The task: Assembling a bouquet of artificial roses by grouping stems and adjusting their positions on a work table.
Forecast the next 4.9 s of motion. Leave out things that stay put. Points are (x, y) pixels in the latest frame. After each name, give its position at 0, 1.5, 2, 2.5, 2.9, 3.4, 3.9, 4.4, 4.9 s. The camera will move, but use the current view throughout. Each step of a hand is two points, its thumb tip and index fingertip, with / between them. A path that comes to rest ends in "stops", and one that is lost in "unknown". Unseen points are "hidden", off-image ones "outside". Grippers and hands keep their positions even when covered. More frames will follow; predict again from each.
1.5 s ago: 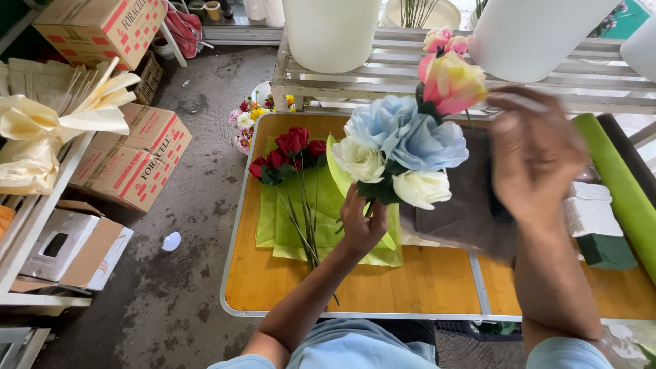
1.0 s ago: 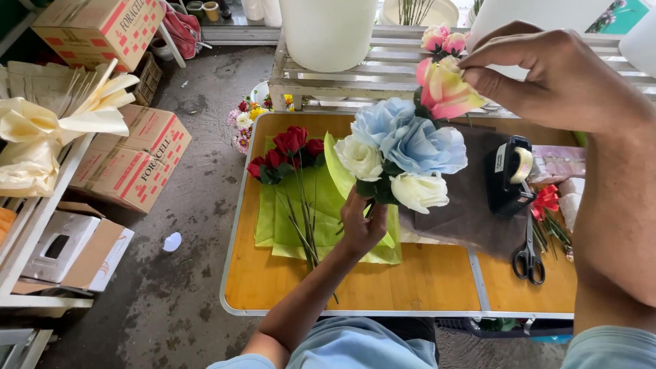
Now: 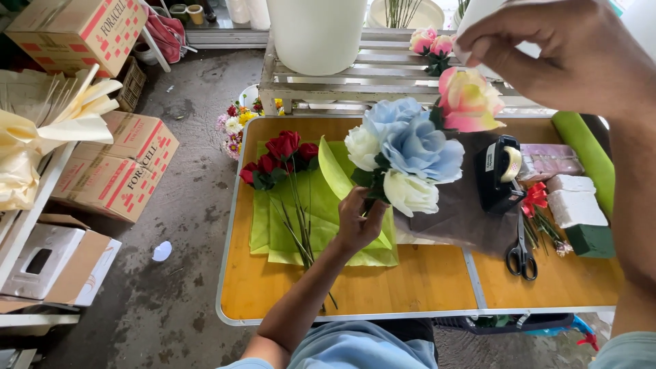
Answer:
bouquet of blue, white and pink artificial roses: (405, 159) (409, 173) (409, 172) (409, 173) (406, 173) (404, 173) (385, 170) (395, 178) (395, 174)
left hand: (384, 199)/(381, 199) (385, 210)/(378, 210) (382, 211)/(384, 191) (383, 211)/(387, 198) (383, 213)/(385, 193) (384, 214)/(386, 193) (367, 215)/(374, 192) stops
right hand: (480, 43)/(464, 43) (463, 155)/(420, 95) (490, 113)/(477, 112) (469, 151)/(455, 122) (464, 162)/(436, 113) (458, 129)/(420, 114) (469, 67)/(468, 64) (437, 137)/(422, 126) (439, 130)/(423, 85)

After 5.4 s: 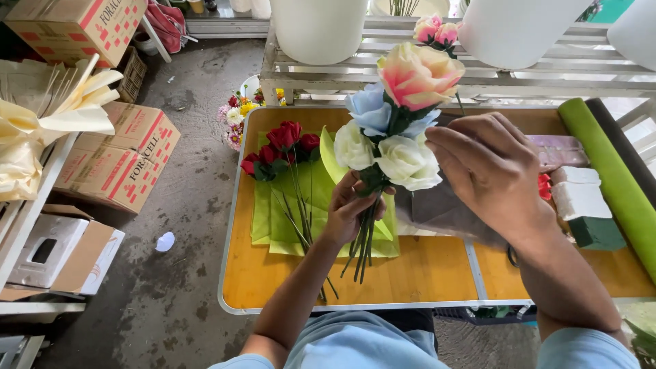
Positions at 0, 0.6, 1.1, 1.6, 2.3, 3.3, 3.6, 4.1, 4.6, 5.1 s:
bouquet of blue, white and pink artificial roses: (390, 141) (389, 144) (384, 142) (389, 144) (396, 153) (391, 147) (394, 146) (388, 158) (359, 147) (379, 153)
left hand: (375, 196)/(375, 185) (374, 195)/(377, 182) (372, 197)/(370, 192) (379, 198)/(375, 168) (382, 205)/(382, 199) (379, 201)/(374, 196) (381, 202)/(379, 195) (374, 211)/(381, 188) (337, 180)/(363, 199) (366, 181)/(384, 191)
right hand: (430, 142)/(431, 133) (423, 119)/(425, 117) (437, 120)/(443, 113) (406, 141)/(428, 131) (426, 108)/(416, 115) (427, 156)/(422, 151) (428, 151)/(413, 146) (462, 150)/(462, 132) (390, 246)/(393, 227) (367, 249)/(367, 242)

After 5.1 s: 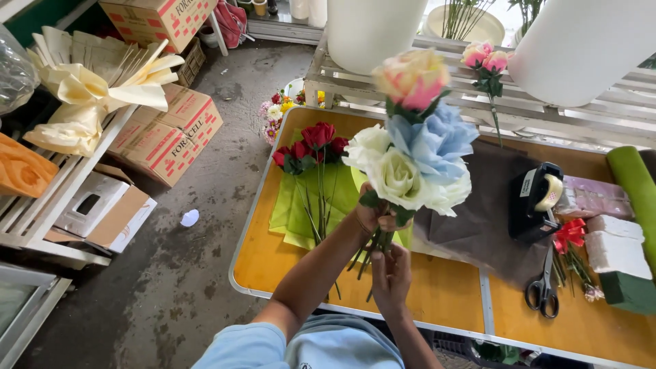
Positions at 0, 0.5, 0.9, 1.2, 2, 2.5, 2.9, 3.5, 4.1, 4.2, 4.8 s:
bouquet of blue, white and pink artificial roses: (405, 164) (443, 143) (437, 143) (400, 119) (374, 98) (424, 109) (442, 113) (364, 122) (260, 140) (264, 136) (283, 140)
red artificial rose: (314, 137) (314, 137) (314, 137) (314, 137) (314, 137) (314, 137) (314, 137) (314, 137) (314, 137) (314, 137) (349, 129)
left hand: (388, 189)/(403, 201) (412, 199)/(420, 180) (400, 205)/(410, 195) (380, 191)/(378, 170) (368, 184)/(367, 177) (406, 191)/(402, 178) (415, 184)/(427, 176) (359, 189)/(366, 168) (281, 195)/(285, 178) (284, 196)/(287, 177) (286, 196)/(295, 184)
right hand: (377, 255)/(378, 249) (402, 231)/(403, 225) (399, 233)/(400, 220) (375, 221)/(371, 199) (350, 200)/(348, 191) (372, 220)/(386, 207) (415, 216)/(392, 217) (359, 226)/(347, 228) (371, 183)/(376, 174) (374, 180)/(383, 165) (314, 186)/(318, 188)

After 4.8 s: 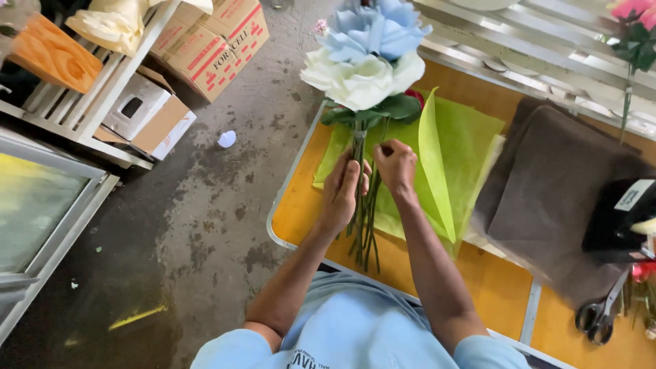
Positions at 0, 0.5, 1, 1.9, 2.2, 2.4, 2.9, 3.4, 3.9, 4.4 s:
bouquet of blue, white and pink artificial roses: (363, 92) (403, 57) (479, 56) (468, 51) (474, 47) (476, 53) (468, 47) (463, 52) (467, 55) (483, 47)
red artificial rose: (441, 88) (500, 90) (539, 134) (502, 112) (575, 153) (515, 116) (576, 109) (504, 100) (501, 101) (489, 100)
left hand: (353, 163)/(363, 149) (392, 142)/(401, 122) (447, 150)/(459, 126) (446, 149)/(455, 120) (448, 153)/(461, 123) (448, 155)/(461, 128) (440, 151)/(450, 121) (441, 152)/(450, 121) (444, 155)/(451, 121) (440, 158)/(446, 134)
right hand: (375, 146)/(379, 148) (455, 156)/(455, 154) (466, 191)/(473, 187) (449, 169)/(458, 169) (475, 195)/(482, 187) (461, 182)/(467, 178) (492, 205)/(498, 204) (455, 179)/(461, 178) (448, 172)/(462, 165) (449, 175)/(455, 166)

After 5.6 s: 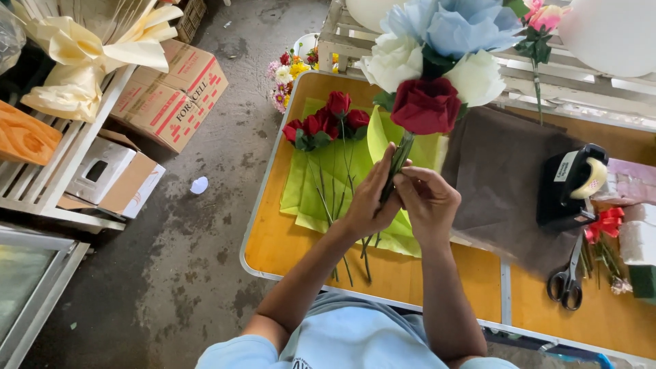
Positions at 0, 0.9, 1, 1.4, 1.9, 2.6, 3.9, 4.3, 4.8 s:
bouquet of blue, white and pink artificial roses: (430, 72) (430, 91) (429, 91) (425, 85) (331, 88) (293, 90) (346, 40) (349, 47) (360, 48)
red artificial rose: (423, 113) (427, 139) (424, 140) (411, 127) (290, 80) (261, 98) (316, 73) (326, 71) (340, 72)
red artificial rose: (338, 106) (338, 106) (338, 106) (338, 106) (338, 106) (333, 108) (380, 78) (392, 75) (404, 76)
left hand: (399, 191)/(391, 145) (392, 188)/(388, 157) (392, 190)/(387, 159) (396, 192)/(390, 159) (330, 165)/(323, 136) (308, 175)/(305, 149) (362, 162)/(350, 123) (361, 162)/(345, 123) (367, 164)/(348, 124)
right hand: (399, 177)/(404, 171) (393, 177)/(396, 173) (396, 177)/(405, 166) (399, 175)/(404, 153) (376, 190)/(376, 182) (357, 191)/(360, 182) (378, 208)/(382, 196) (373, 205)/(377, 193) (373, 203)/(371, 191)

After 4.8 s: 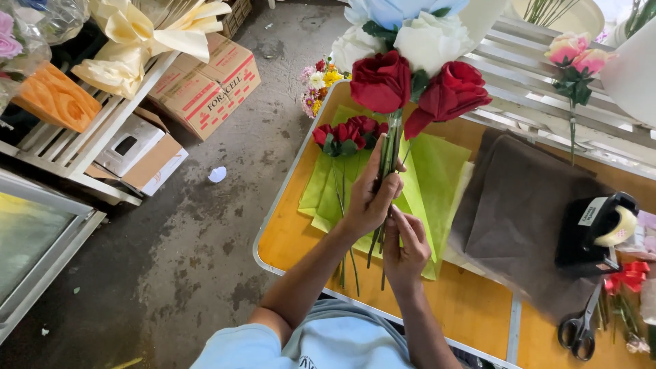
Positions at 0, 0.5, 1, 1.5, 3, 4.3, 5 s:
bouquet of blue, white and pink artificial roses: (405, 67) (425, 76) (453, 73) (466, 80) (467, 97) (430, 114) (326, 125)
red artificial rose: (381, 87) (406, 104) (435, 102) (444, 107) (437, 106) (392, 114) (284, 105)
red artificial rose: (449, 98) (469, 115) (493, 119) (504, 129) (490, 137) (432, 138) (313, 120)
left hand: (394, 179)/(381, 138) (404, 188)/(397, 151) (419, 186)/(413, 142) (428, 194)/(426, 153) (413, 201)/(395, 152) (398, 192)/(408, 174) (325, 180)/(338, 184)
right hand: (392, 218)/(393, 206) (426, 173)/(431, 148) (427, 161)/(436, 133) (447, 160)/(452, 146) (433, 167)/(420, 147) (401, 170)/(399, 159) (385, 200)/(395, 181)

